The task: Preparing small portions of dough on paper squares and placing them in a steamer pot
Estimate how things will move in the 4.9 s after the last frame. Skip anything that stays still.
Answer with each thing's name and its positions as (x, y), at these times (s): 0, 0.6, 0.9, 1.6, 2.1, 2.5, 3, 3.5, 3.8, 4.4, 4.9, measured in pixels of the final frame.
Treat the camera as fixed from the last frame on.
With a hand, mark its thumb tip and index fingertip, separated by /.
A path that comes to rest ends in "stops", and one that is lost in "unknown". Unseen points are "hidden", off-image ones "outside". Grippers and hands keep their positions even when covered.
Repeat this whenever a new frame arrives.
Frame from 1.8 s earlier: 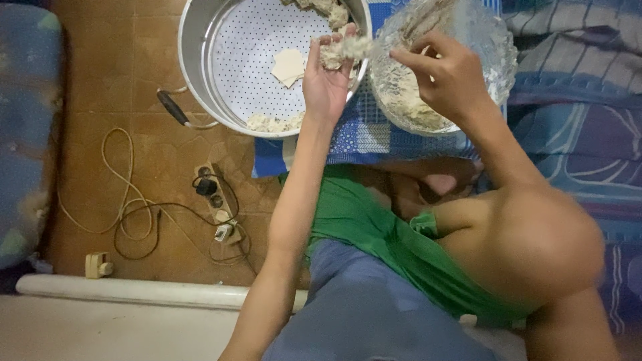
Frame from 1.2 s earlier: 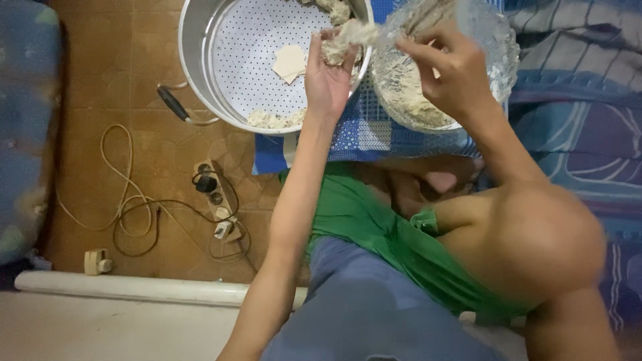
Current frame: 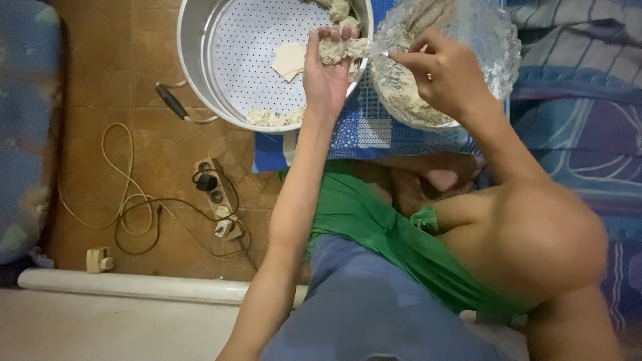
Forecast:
metal fork: (380, 52) (375, 57) (374, 58) (379, 57) (377, 60) (379, 57) (379, 56) (381, 47) (387, 38) stops
left hand: (312, 33)/(329, 30) (309, 33)/(330, 32) (308, 33)/(330, 33) (312, 34)/(331, 25) (309, 34)/(329, 32) (308, 33)/(330, 29) (308, 36)/(327, 35) (309, 35)/(332, 27) (307, 34)/(324, 29) (308, 36)/(333, 16) (310, 34)/(332, 26)
right hand: (412, 59)/(390, 56) (409, 66)/(384, 60) (406, 67)/(383, 62) (411, 62)/(386, 59) (410, 64)/(386, 62) (412, 60)/(387, 60) (413, 62)/(387, 60) (413, 55)/(389, 50) (424, 49)/(399, 45) (423, 49)/(397, 44) (414, 49)/(400, 40)

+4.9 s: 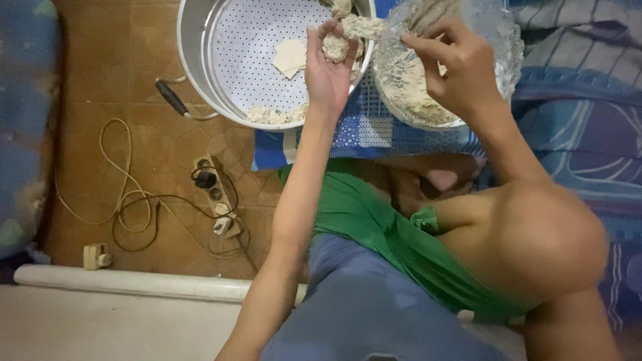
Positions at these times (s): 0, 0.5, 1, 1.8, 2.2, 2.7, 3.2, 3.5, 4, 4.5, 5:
metal fork: (393, 34) (378, 53) (374, 50) (389, 41) (386, 34) (380, 39) (384, 43) (408, 17) (408, 25) (405, 31) (401, 34)
small dough ball: (335, 47) (337, 49) (339, 48) (340, 37) (338, 45) (343, 46) (341, 46) (318, 49) (256, 64) (242, 98) (242, 99)
left hand: (312, 31)/(334, 23) (310, 31)/(338, 22) (307, 33)/(343, 23) (308, 31)/(324, 6) (313, 30)/(338, 25) (311, 34)/(340, 23) (309, 33)/(345, 22) (290, 23)/(329, 28) (266, 48)/(267, 53) (243, 88)/(250, 90) (255, 73)/(244, 91)
right hand: (417, 47)/(403, 38) (412, 58)/(387, 57) (409, 59)/(379, 53) (430, 43)/(399, 47) (416, 49)/(397, 36) (408, 53)/(390, 43) (421, 53)/(396, 48) (430, 36)/(420, 23) (431, 39)/(418, 31) (434, 42)/(415, 38) (425, 45)/(410, 40)

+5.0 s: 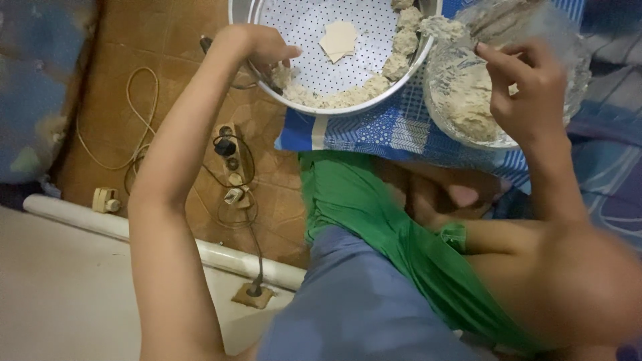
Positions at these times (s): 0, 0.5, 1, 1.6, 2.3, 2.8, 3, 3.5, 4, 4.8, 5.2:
metal fork: (468, 41) (475, 36) (483, 34) (480, 35) (478, 36) (478, 36) (477, 36) (473, 39) (432, 47) (378, 46) (376, 49)
left hand: (303, 51)/(285, 67) (312, 52)/(299, 47) (340, 59)/(347, 30) (343, 41)/(346, 32) (340, 51)/(346, 37) (343, 49)/(347, 41) (345, 46)/(347, 42) stops
right hand: (491, 57)/(477, 49) (497, 54)/(485, 44) (503, 53)/(492, 43) (500, 54)/(489, 42) (502, 57)/(486, 45) (500, 55)/(487, 43) (498, 57)/(487, 43) (499, 58)/(482, 47) (463, 65)/(440, 53) (403, 57)/(392, 54) (401, 62)/(384, 50)

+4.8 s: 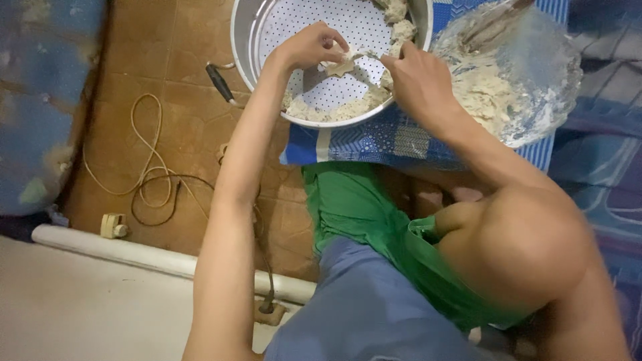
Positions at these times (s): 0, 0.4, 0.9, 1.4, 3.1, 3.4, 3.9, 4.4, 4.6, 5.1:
metal fork: (375, 58) (373, 61) (376, 60) (380, 45) hidden hidden hidden hidden hidden (482, 92)
cream paper square: (340, 57) (341, 57) (343, 56) (338, 53) (355, 47) (382, 46) (402, 74) stops
left hand: (346, 58)/(346, 54) (345, 59)/(346, 53) (345, 76)/(345, 49) (337, 49)/(338, 50) (345, 43)/(353, 36) (373, 55)/(377, 37) (399, 73)/(406, 53) (396, 70)/(407, 51) stops
right hand: (400, 67)/(389, 64) (398, 71)/(380, 62) (401, 70)/(385, 65) (405, 62)/(384, 46) unknown

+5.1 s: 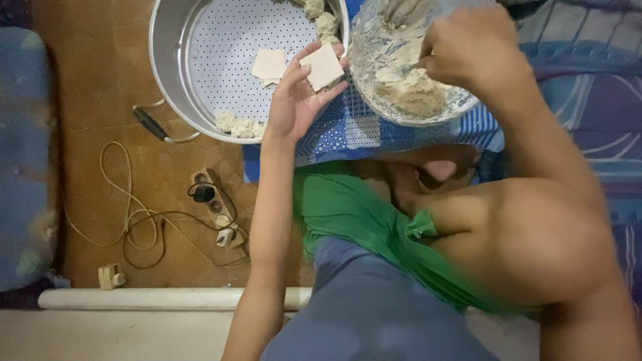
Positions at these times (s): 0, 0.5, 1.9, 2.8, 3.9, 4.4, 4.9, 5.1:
metal fork: (413, 66) hidden (354, 56) (358, 50) (369, 65) (383, 59) (368, 72) (370, 74)
cream paper square: (322, 67) (324, 68) (321, 64) (314, 61) (318, 84) (307, 90) (317, 88) (320, 87)
left hand: (312, 67)/(319, 46) (315, 67)/(320, 46) (298, 58)/(318, 42) (316, 64)/(308, 43) (323, 87)/(320, 61) (310, 89)/(302, 63) (316, 87)/(313, 57) (323, 84)/(328, 61)
right hand: (428, 57)/(441, 63) (429, 71)/(435, 77) (380, 59)/(363, 53) (383, 53)/(367, 49) (402, 60)/(375, 63) (410, 64)/(391, 58) (405, 73)/(375, 68) (410, 70)/(376, 70)

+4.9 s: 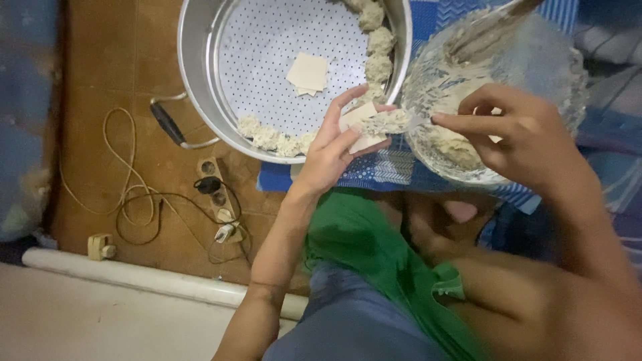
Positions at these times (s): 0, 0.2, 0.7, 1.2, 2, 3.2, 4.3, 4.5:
metal fork: (422, 119) (424, 121) (428, 119) (425, 119) (432, 107) (424, 115) (439, 96) (414, 107)
cream paper square: (362, 127) (366, 128) (369, 121) (367, 112) (370, 116) (367, 118) (354, 104) (359, 104)
left hand: (362, 127)/(364, 90) (372, 128)/(382, 100) (372, 122)/(376, 101) (366, 114)/(371, 91) (373, 123)/(362, 81) (362, 122)/(362, 96) (348, 104)/(345, 92) (352, 106)/(348, 92)
right hand: (463, 128)/(433, 120) (469, 126)/(434, 121) (471, 123)/(438, 122) (460, 123)/(435, 121) (464, 114)/(444, 110) (463, 119)/(434, 117) (474, 104)/(448, 100) (455, 108)/(426, 111)

